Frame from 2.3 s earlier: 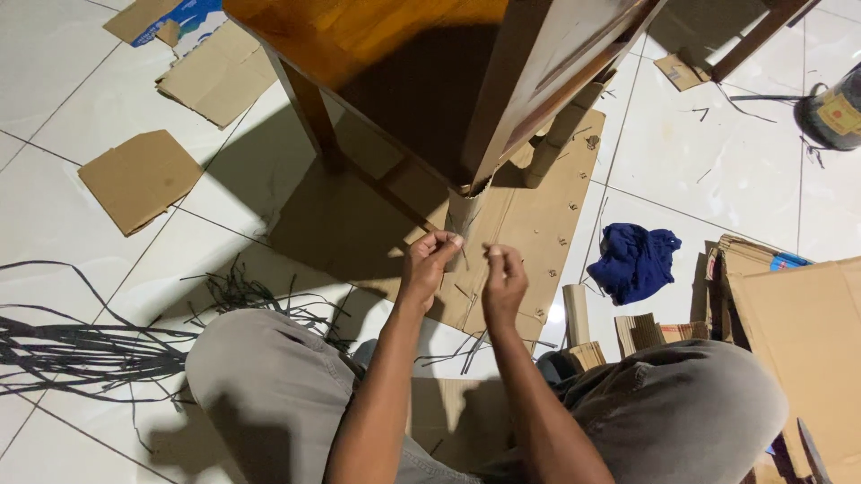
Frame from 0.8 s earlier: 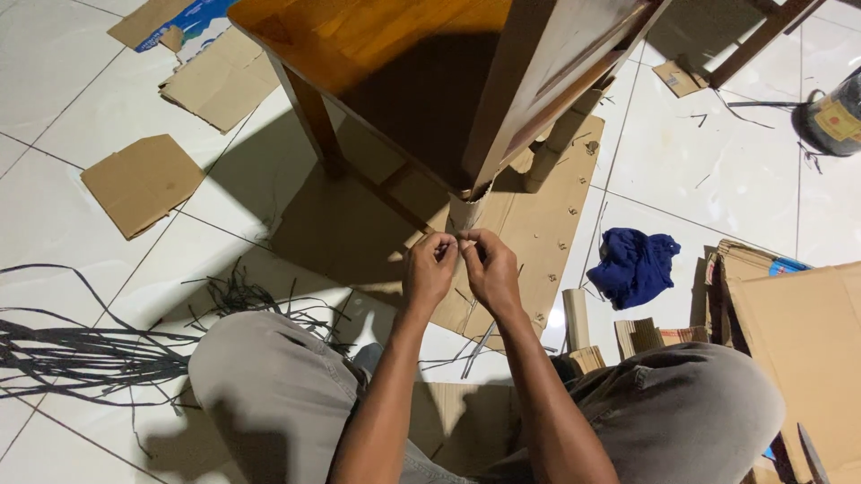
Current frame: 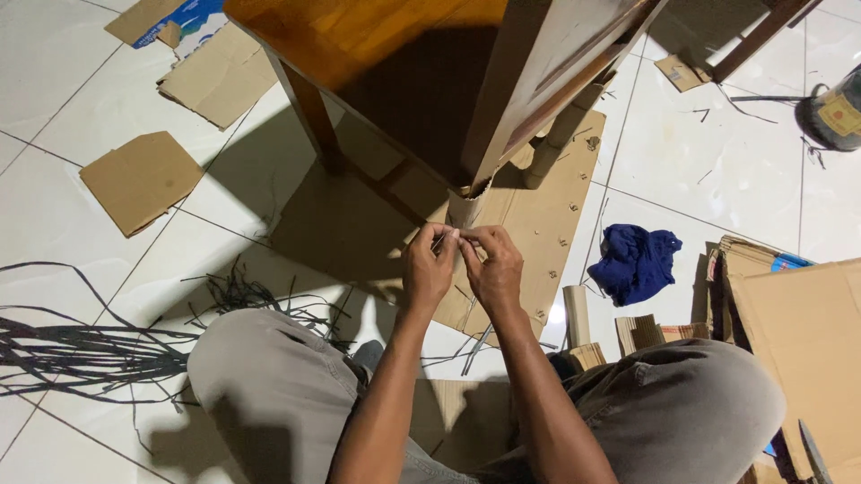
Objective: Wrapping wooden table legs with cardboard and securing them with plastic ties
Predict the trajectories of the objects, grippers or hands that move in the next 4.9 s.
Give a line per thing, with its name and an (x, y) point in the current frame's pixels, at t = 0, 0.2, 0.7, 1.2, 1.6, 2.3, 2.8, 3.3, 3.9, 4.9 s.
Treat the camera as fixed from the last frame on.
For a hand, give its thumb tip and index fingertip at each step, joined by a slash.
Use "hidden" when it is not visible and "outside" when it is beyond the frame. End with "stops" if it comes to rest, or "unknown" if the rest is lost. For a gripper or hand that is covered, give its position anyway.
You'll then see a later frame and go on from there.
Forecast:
black plastic tie: (457, 235) (455, 233) (458, 229) (460, 231) (463, 230) (462, 224) stops
left hand: (453, 234)/(453, 237) (444, 227)/(448, 231) (450, 226)/(456, 226) (453, 227)/(458, 225) (459, 246)/(461, 225) (448, 233)/(446, 233) (458, 240)/(457, 238) (453, 231)/(457, 234) (445, 225)/(448, 225) (441, 220)/(449, 222)
right hand: (461, 243)/(459, 235) (463, 238)/(463, 236) (464, 238)/(463, 236) (465, 237)/(465, 233) (465, 236)/(464, 237) (475, 227)/(477, 220) (485, 218)/(485, 217) (477, 227)/(480, 226) (477, 212)/(478, 215) (479, 225)/(477, 226)

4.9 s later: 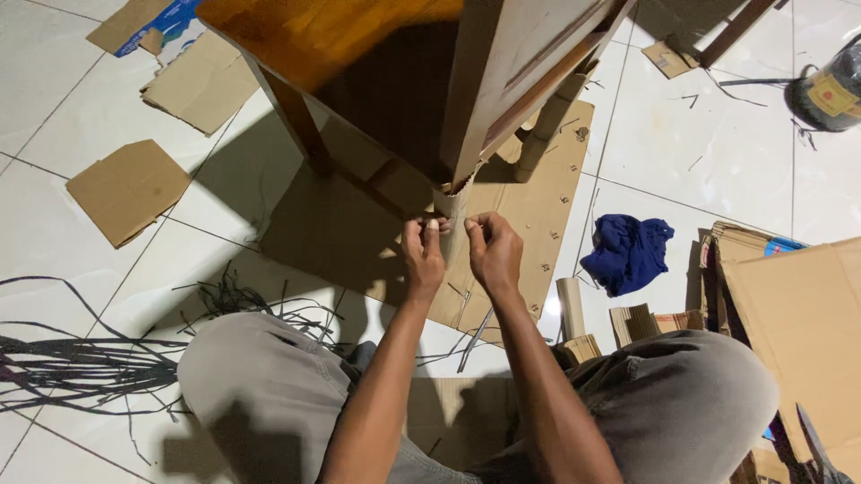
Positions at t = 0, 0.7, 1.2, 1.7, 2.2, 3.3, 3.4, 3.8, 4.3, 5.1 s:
left hand: (431, 222)/(440, 224) (436, 228)/(440, 229) (454, 241)/(456, 241) (455, 247)/(456, 243) (445, 242)/(446, 236) (444, 242)/(451, 238) (445, 240)/(450, 236) (444, 226)/(446, 226) (442, 228)/(452, 222) (448, 231)/(456, 223)
right hand: (469, 226)/(468, 226) (468, 238)/(467, 241) (451, 249)/(448, 248) (453, 234)/(457, 232) (459, 232)/(461, 232) stops

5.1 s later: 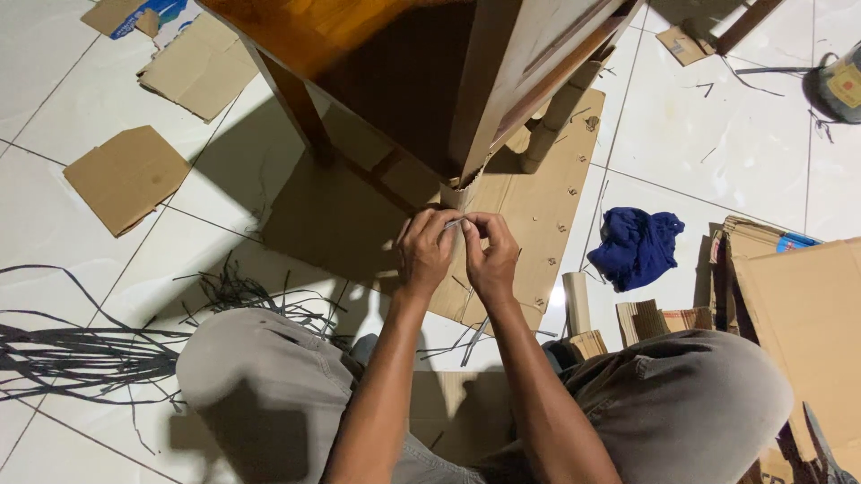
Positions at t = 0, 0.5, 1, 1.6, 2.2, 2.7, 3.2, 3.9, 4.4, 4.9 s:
black plastic tie: (475, 340) (475, 340) (475, 340) (475, 340) (475, 340) (475, 340) (475, 340) (475, 340) (509, 287) (493, 287)
left hand: (454, 225)/(462, 217) (456, 221)/(462, 218) (455, 220)/(455, 216) (454, 223)/(456, 218) (445, 224)/(445, 221) (444, 221)/(440, 218) (453, 218)/(450, 218) (446, 233)/(445, 236) (454, 285)/(454, 281) (453, 308)/(454, 305)
right hand: (465, 221)/(464, 221) (466, 220)/(465, 218) (465, 222)/(463, 220) (462, 222)/(460, 222) (469, 221)/(468, 220) (474, 221)/(473, 219) (467, 221)/(470, 222) (467, 243)/(469, 244) (495, 310)/(502, 303) (488, 312)/(487, 313)

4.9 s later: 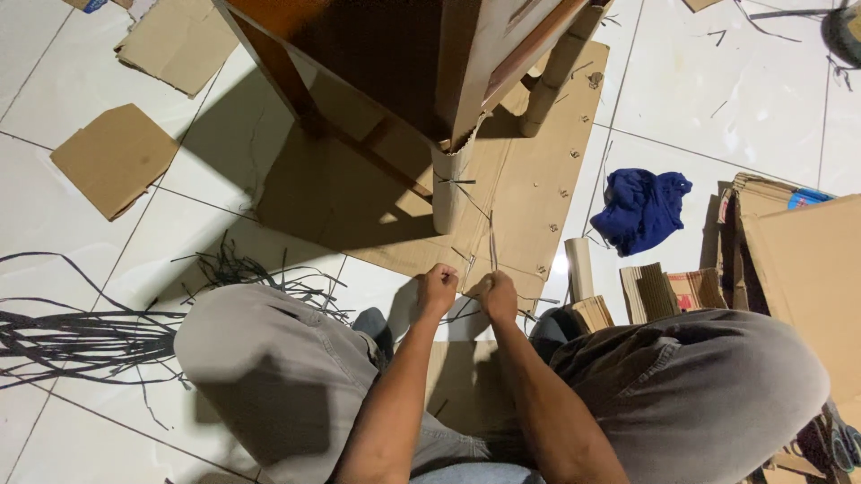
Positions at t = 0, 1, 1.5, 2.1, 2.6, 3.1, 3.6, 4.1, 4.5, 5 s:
black plastic tie: (492, 253) (514, 239) (472, 211) (468, 211) (468, 211) (466, 217) (445, 229) (445, 240) (442, 244) (445, 238)
left hand: (453, 277)/(455, 274) (428, 217)/(431, 217) (431, 186)/(429, 180) (451, 199)/(447, 188) (451, 193)/(450, 183) (438, 209)/(443, 214) (427, 221)/(423, 223) (443, 232)/(439, 232) (449, 236)/(448, 236) (447, 245)/(446, 240)
right hand: (488, 280)/(488, 281) (515, 252)/(513, 257) (470, 197)/(473, 200) (472, 201)/(471, 199) (473, 202)/(472, 198) (475, 202)/(472, 201) (462, 220)/(459, 227) (450, 237)/(449, 244) (441, 250)/(439, 255) (449, 233)/(453, 235)

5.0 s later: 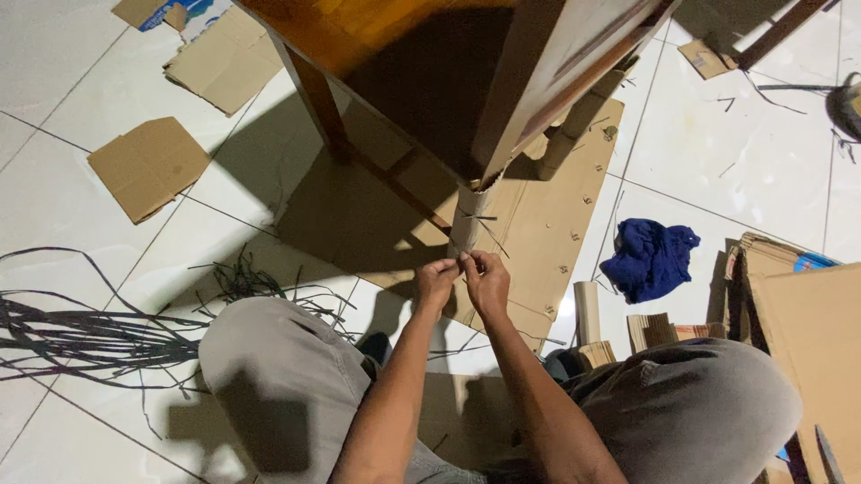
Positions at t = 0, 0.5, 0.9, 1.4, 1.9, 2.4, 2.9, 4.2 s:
left hand: (459, 268)/(458, 263) (457, 267)/(460, 259) (453, 267)/(455, 264) (456, 260)/(454, 260) (452, 254)/(456, 253) (457, 256)/(456, 254) (459, 262)/(459, 252) (440, 252)/(441, 253)
right hand: (464, 257)/(467, 259) (466, 261)/(465, 262) (462, 264)/(460, 258) (461, 265)/(460, 262) (465, 261)/(466, 261) (467, 259)/(472, 255) (466, 260)/(465, 258) (480, 243)/(484, 246)

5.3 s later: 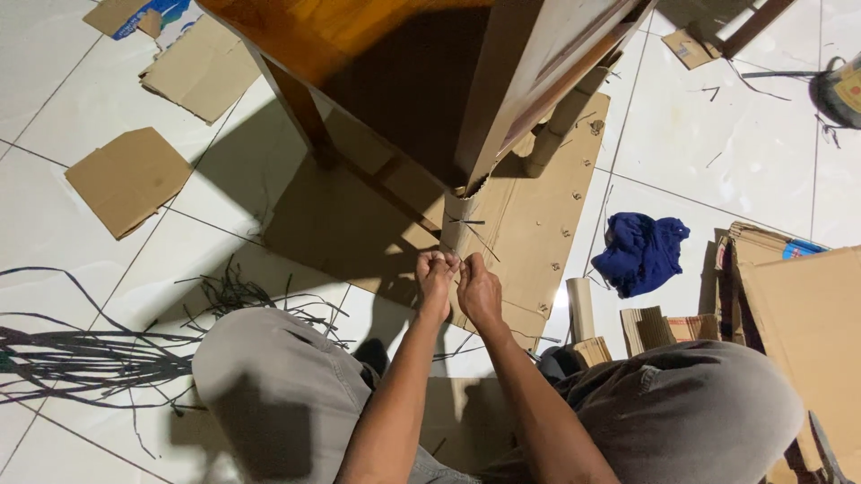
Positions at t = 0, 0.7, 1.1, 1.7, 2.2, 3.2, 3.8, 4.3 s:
left hand: (443, 256)/(440, 256) (435, 257)/(428, 256) (446, 264)/(446, 262) (456, 273)/(456, 270) (446, 275)/(449, 265) (433, 255)/(447, 253) (449, 255)/(448, 255) (451, 254)/(450, 256)
right hand: (463, 266)/(465, 270) (466, 256)/(471, 266) (456, 272)/(454, 277) (458, 263)/(458, 263) (457, 262)/(455, 259) stops

